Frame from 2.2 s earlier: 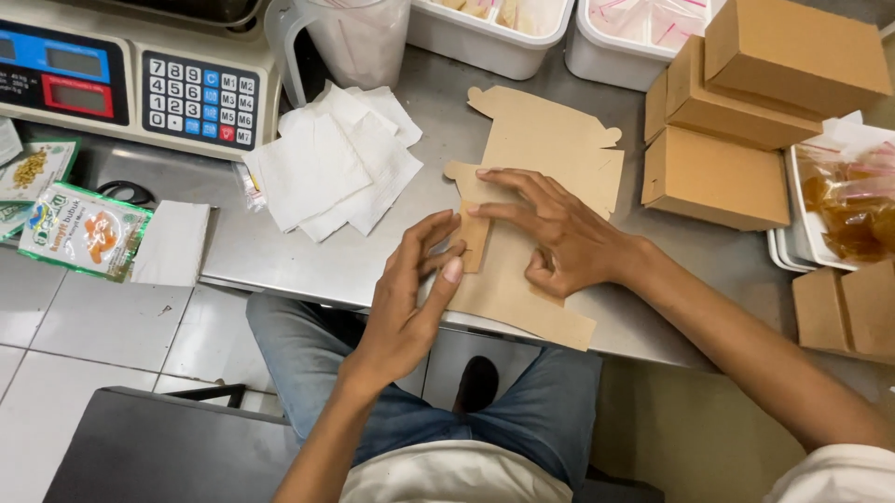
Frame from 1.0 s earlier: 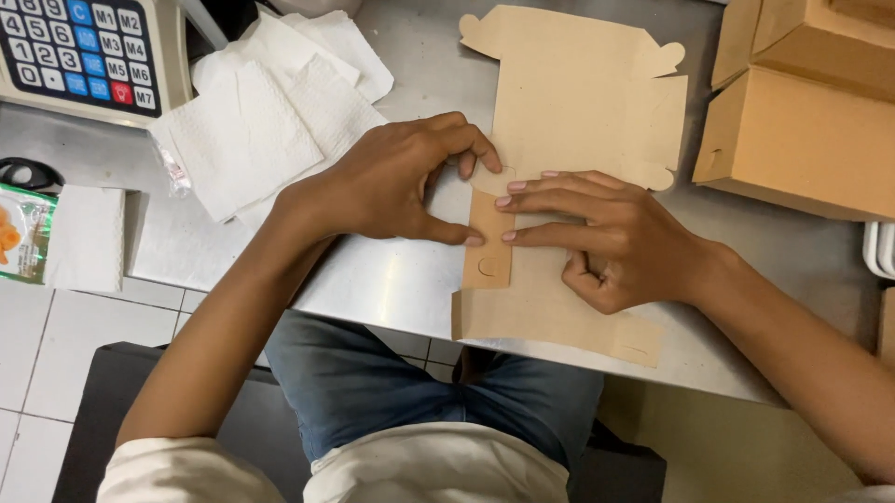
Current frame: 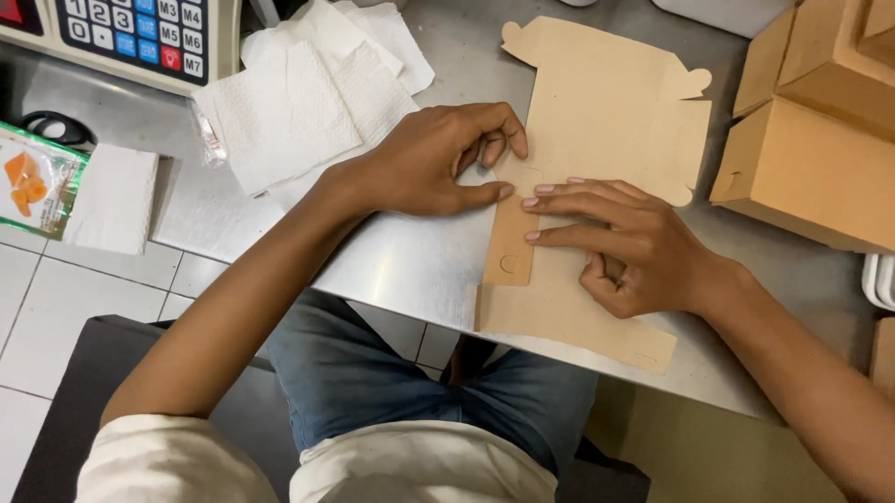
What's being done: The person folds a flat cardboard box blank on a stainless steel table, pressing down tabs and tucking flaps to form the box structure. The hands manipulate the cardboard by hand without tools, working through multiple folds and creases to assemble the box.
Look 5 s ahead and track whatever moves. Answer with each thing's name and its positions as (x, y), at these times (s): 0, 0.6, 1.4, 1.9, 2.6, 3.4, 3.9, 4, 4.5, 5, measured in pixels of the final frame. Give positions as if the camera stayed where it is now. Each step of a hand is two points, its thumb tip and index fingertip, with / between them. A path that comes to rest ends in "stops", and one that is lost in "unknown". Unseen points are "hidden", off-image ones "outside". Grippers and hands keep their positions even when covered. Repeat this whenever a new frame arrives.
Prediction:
left hand: (502, 193)/(518, 159) (499, 233)/(527, 169) (497, 287)/(532, 179) (505, 265)/(533, 164) (505, 215)/(528, 165) (498, 274)/(531, 177) (512, 213)/(533, 160) (509, 201)/(531, 159) (513, 186)/(529, 159) (508, 228)/(531, 155)

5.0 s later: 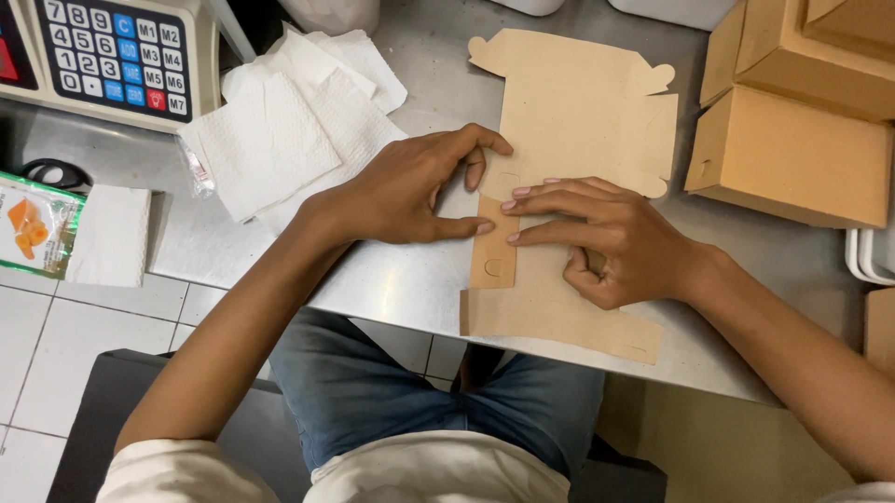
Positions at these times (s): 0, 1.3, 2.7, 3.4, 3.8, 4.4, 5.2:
left hand: (487, 233)/(503, 161) (491, 198)/(507, 161) (485, 276)/(519, 148) (492, 246)/(515, 152) (487, 202)/(506, 150) (483, 243)/(514, 155) (481, 280)/(522, 158)

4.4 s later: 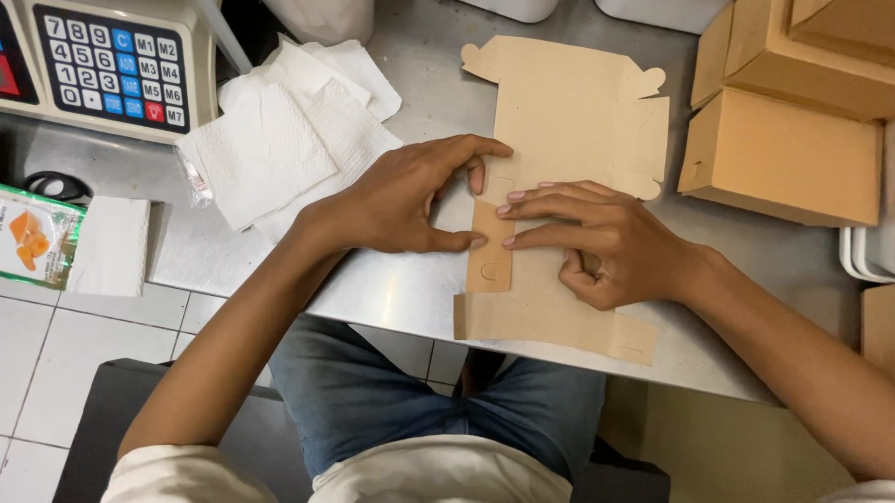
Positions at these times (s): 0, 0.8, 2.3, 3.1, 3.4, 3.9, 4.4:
flat cardboard box blank: (564, 198) (563, 198) (563, 200) (563, 197) (563, 197) (562, 202) (558, 217)
left hand: (478, 247)/(507, 160) (476, 284)/(515, 163) (483, 237)/(509, 162) (481, 273)/(511, 166) (479, 283)/(514, 167) (474, 292)/(511, 200) (451, 263)/(488, 211)
right hand: (567, 242)/(511, 247) (567, 241)/(510, 246) (568, 244)/(510, 246) (568, 241)/(509, 246) (568, 241)/(510, 246) (635, 230)/(565, 229) (643, 271)/(616, 248)

